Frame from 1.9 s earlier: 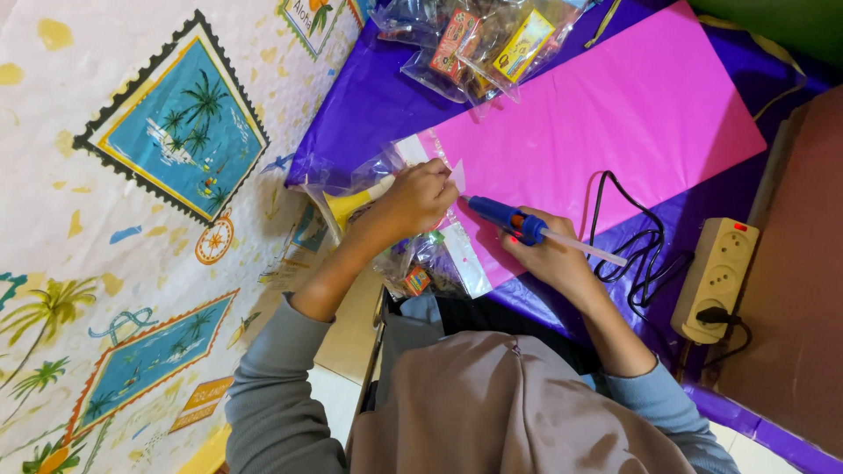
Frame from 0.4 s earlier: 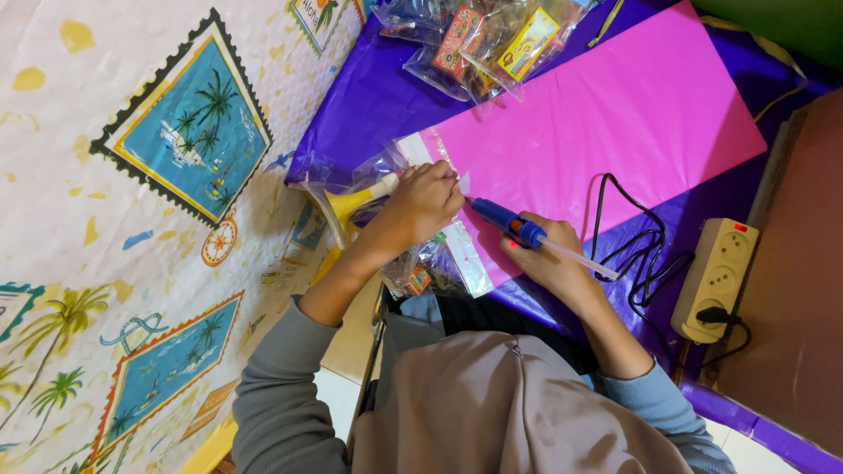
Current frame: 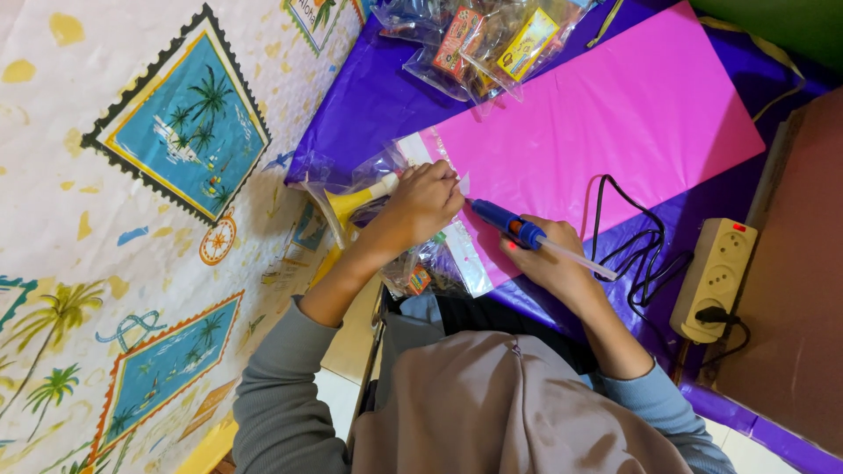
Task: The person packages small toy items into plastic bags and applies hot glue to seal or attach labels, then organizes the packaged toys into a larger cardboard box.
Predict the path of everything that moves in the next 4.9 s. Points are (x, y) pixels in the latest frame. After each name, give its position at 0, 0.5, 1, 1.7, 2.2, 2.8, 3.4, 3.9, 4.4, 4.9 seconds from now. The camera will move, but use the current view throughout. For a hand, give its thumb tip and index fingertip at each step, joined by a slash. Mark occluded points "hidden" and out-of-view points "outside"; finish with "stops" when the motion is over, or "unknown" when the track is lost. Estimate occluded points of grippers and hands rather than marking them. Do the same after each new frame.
blue hot glue gun: (515, 226) (517, 231) (517, 231) (567, 226) (556, 230) (565, 226) (569, 229) (558, 236) (538, 245) (524, 240)
left hand: (458, 191)/(448, 198) (457, 191)/(448, 198) (459, 192)/(450, 199) (470, 224)/(464, 189) (465, 230)/(458, 193) (463, 230)/(463, 202) (464, 224)/(462, 206) (470, 224)/(462, 208) (464, 203)/(459, 207) (466, 209)/(461, 212)
right hand: (499, 245)/(516, 244) (504, 249)/(517, 249) (503, 252)/(516, 248) (555, 251)/(560, 244) (541, 255)/(548, 244) (545, 246)/(549, 237) (545, 245)/(553, 247) (533, 247)/(541, 250) (520, 262)/(529, 257) (514, 258)/(521, 249)

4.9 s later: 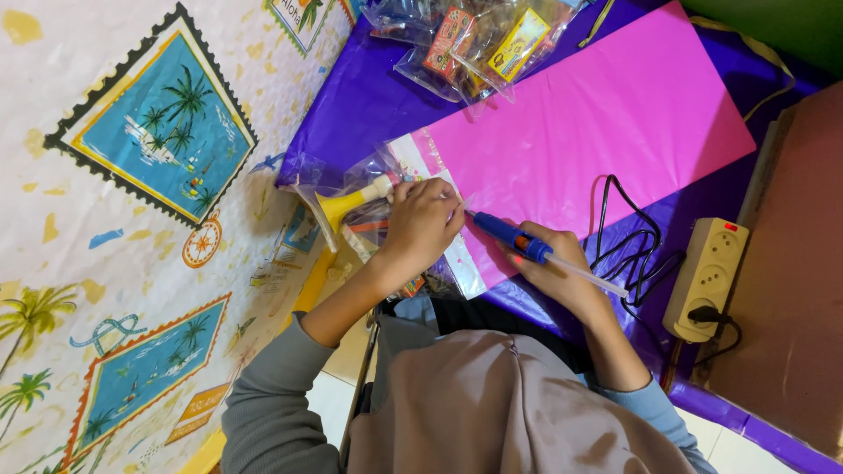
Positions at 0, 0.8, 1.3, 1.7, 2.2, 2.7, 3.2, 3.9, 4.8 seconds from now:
blue hot glue gun: (519, 240) (520, 243) (520, 244) (521, 245) (512, 229) (571, 254) (564, 248) (549, 251) (526, 266)
left hand: (461, 208)/(456, 211) (461, 210)/(456, 211) (461, 210)/(457, 211) (461, 209)/(456, 212) (461, 215)/(456, 210) (454, 223)/(458, 206) (453, 227)/(457, 216) (462, 227)/(465, 219) (471, 220)/(469, 223)
right hand: (509, 258)/(516, 249) (507, 256)/(520, 254) (510, 254)/(521, 255) (510, 260)/(521, 257) (512, 255)/(520, 245) (557, 279)/(573, 266) (540, 274)/(556, 261) (525, 267)/(539, 267) (515, 282)/(525, 265)

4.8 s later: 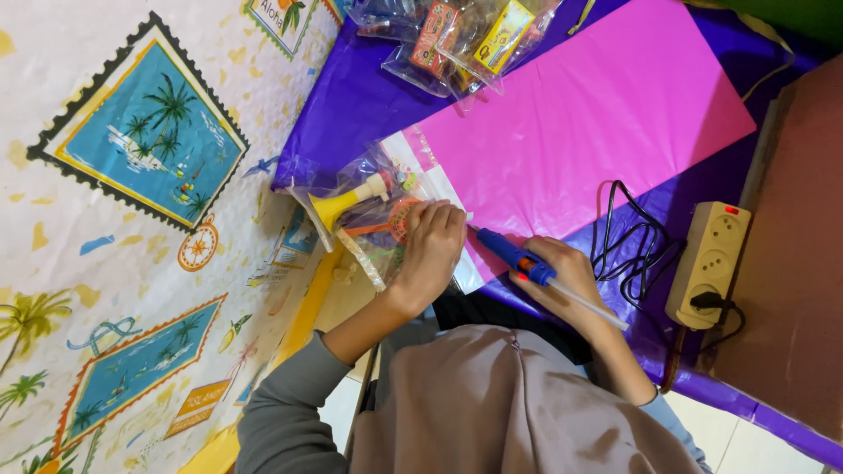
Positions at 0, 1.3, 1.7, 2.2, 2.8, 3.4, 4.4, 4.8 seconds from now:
blue hot glue gun: (522, 259) (520, 259) (522, 260) (507, 233) (569, 223) (566, 235) (583, 240) (601, 242)
left hand: (465, 215)/(463, 218) (464, 215)/(462, 219) (464, 217)/(462, 221) (466, 222)/(464, 219) (467, 230)/(466, 217) (469, 239)/(469, 226) (479, 244)/(470, 226) (478, 238)/(466, 221)
right hand: (512, 275)/(521, 259) (510, 275)/(525, 267) (510, 274)/(527, 268) (512, 260)/(527, 247) (563, 251)/(564, 224) (569, 269)/(565, 221) (604, 271)/(595, 232) (549, 266)/(543, 228)

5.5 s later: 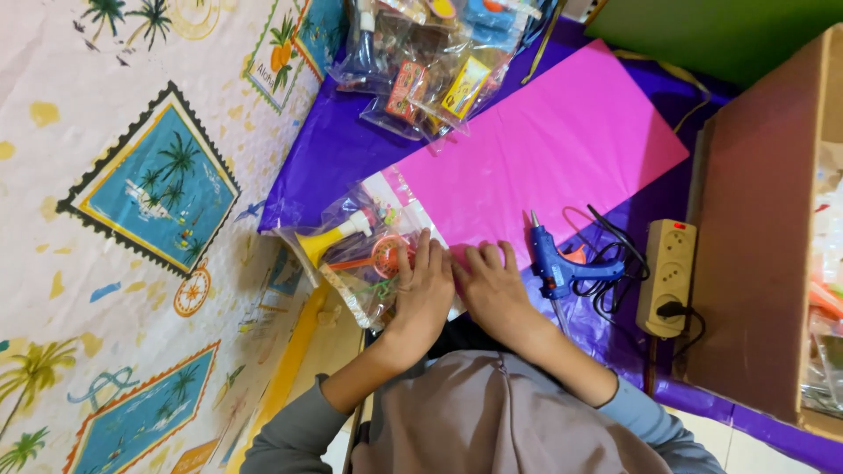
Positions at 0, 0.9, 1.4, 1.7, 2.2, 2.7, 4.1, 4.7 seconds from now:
left hand: (443, 268)/(444, 252) (441, 269)/(449, 253) (441, 270)/(449, 252) (448, 267)/(450, 253) (441, 270)/(447, 255) (446, 270)/(445, 256) (429, 241)/(419, 217) (444, 241)/(420, 219)
right hand: (464, 284)/(450, 257) (455, 278)/(449, 262) (460, 279)/(455, 263) (463, 286)/(456, 266) (464, 274)/(453, 249) (465, 282)/(455, 255) (453, 263)/(444, 238) (460, 267)/(446, 244)

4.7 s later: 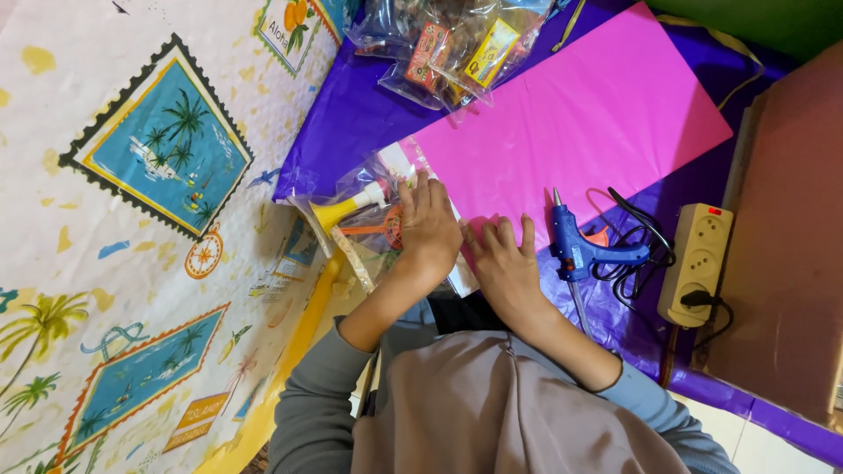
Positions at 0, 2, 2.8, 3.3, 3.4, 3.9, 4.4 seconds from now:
left hand: (462, 218)/(439, 194) (467, 231)/(439, 187) (428, 201)/(435, 179) (432, 199)/(431, 178) (432, 195)/(430, 180) (472, 247)/(467, 222) (548, 299)/(554, 268)
right hand: (479, 245)/(465, 221) outside (467, 250)/(458, 227) (473, 260)/(461, 228) (472, 264)/(461, 234) (485, 274)/(484, 264) (557, 286)/(583, 303)

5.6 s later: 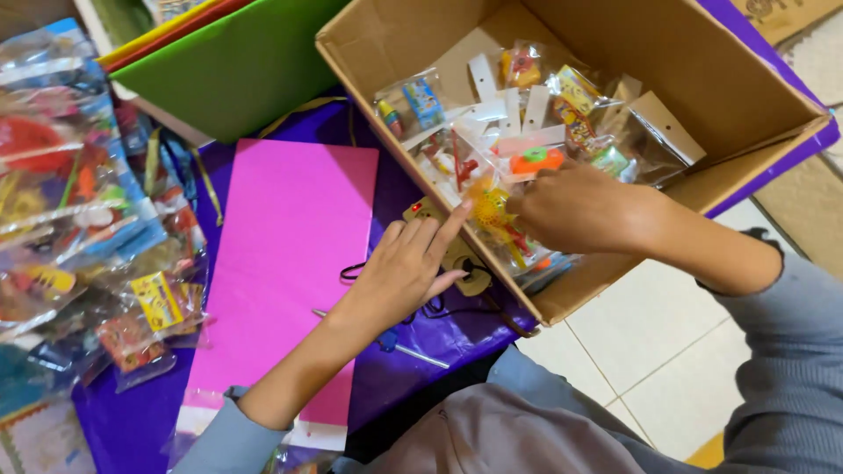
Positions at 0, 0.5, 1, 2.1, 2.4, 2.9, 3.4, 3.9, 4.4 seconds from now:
clear packet with yellow rattle: (495, 215) (510, 201) (544, 132) (555, 88) (541, 113) (564, 201) (564, 201) (563, 237) (568, 215)
clear packet with orange toy camera: (536, 161) (536, 161) (543, 123) hidden hidden hidden hidden (508, 196) (494, 189)
clear packet with blue box and small bottle: (416, 104) (416, 104) (416, 104) (416, 104) (447, 133) (482, 172) (478, 223) (494, 249) (503, 224)
clear packet with yellow box: (577, 91) (577, 91) (577, 91) (577, 91) (577, 91) (581, 89) (538, 83) stops
clear packet with yellow and red toy camera: (520, 67) (520, 67) (520, 67) (520, 67) (520, 67) (531, 63) (496, 69) stops
left hand: (463, 272)/(468, 202) (474, 265)/(473, 218) (477, 262)/(470, 220) (485, 265)/(471, 229) (483, 266)/(467, 230) (486, 263)/(470, 233) (487, 269)/(470, 239) (476, 275)/(469, 243) (482, 275)/(472, 241)
right hand: (530, 218)/(546, 221) (515, 251)/(518, 243) (505, 228)/(507, 234) (505, 165)/(494, 157) (510, 213)/(482, 173) (515, 131)/(525, 128) (472, 207)/(476, 195) (515, 263)/(500, 211) (517, 160)/(522, 166)

